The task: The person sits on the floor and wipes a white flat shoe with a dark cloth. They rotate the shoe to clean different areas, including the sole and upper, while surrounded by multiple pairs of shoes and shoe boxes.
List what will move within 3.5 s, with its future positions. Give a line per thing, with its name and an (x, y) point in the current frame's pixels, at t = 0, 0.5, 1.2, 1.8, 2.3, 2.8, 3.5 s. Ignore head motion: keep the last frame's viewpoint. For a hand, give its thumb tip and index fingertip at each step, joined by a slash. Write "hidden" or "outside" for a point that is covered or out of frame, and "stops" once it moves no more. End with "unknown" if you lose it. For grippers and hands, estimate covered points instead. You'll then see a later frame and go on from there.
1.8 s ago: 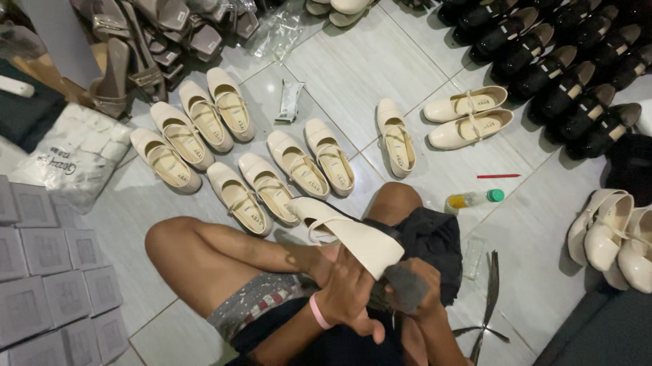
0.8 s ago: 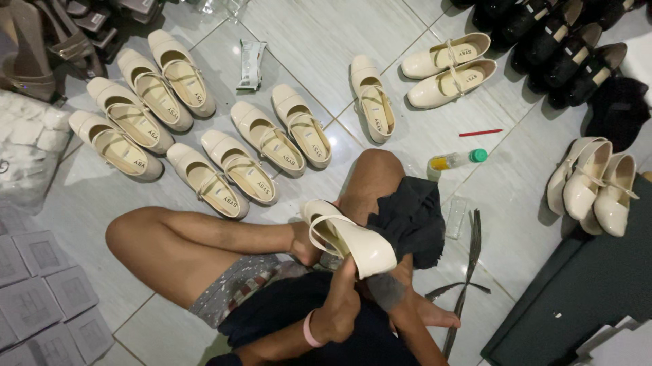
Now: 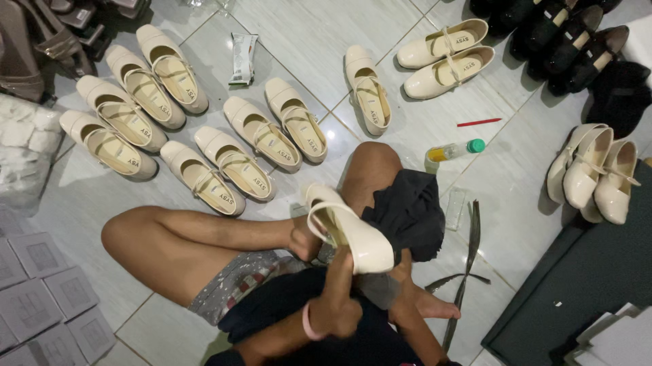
dark grey cloth: (404, 224) (434, 206) (438, 203) (442, 192) (413, 195) stops
small bottle with green cap and yellow liquid: (454, 150) (454, 150) (484, 161) (485, 147) (455, 139) stops
left hand: (354, 290)/(351, 247) (381, 314)/(369, 288) (377, 276)/(374, 262) (380, 275)/(363, 229) (374, 288)/(372, 253) (381, 316)/(367, 260) (383, 313)/(369, 264)
right hand: (374, 267)/(379, 254) (457, 159)/(482, 151) (510, 173)/(492, 166) (505, 145)/(500, 157) (391, 221)/(399, 215) (368, 240)/(378, 233) (368, 246)/(373, 237)

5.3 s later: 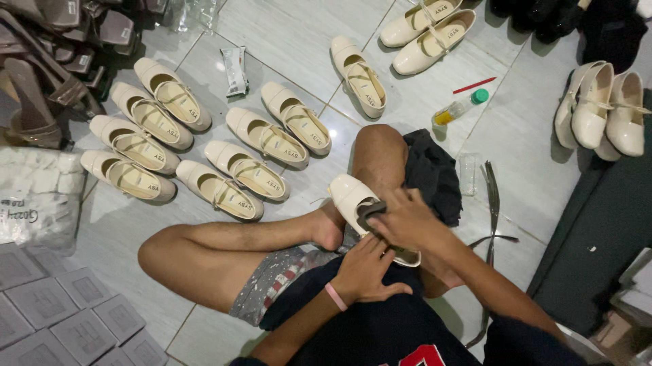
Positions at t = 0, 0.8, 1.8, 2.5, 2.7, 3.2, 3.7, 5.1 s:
white flat shoe with strap: (369, 217) (376, 220) (312, 95) (343, 165) (319, 161) (327, 167) (349, 159) (372, 180)
dark grey cloth: (426, 181) (450, 182) (450, 153) stops
left hand: (410, 291)/(394, 245) (432, 308)/(404, 269) (194, 146)/(254, 58) (392, 182)/(370, 172) (377, 170)/(358, 167) (362, 173)/(345, 171) (375, 172)/(351, 163) (323, 229)/(350, 160)
right hand: (379, 222)/(389, 214) (559, 166)/(547, 146) (480, 134)/(469, 118) (390, 204)/(385, 190) (365, 206)/(358, 194) (337, 219)/(334, 209) (358, 185)/(363, 179) (396, 201)/(390, 183)

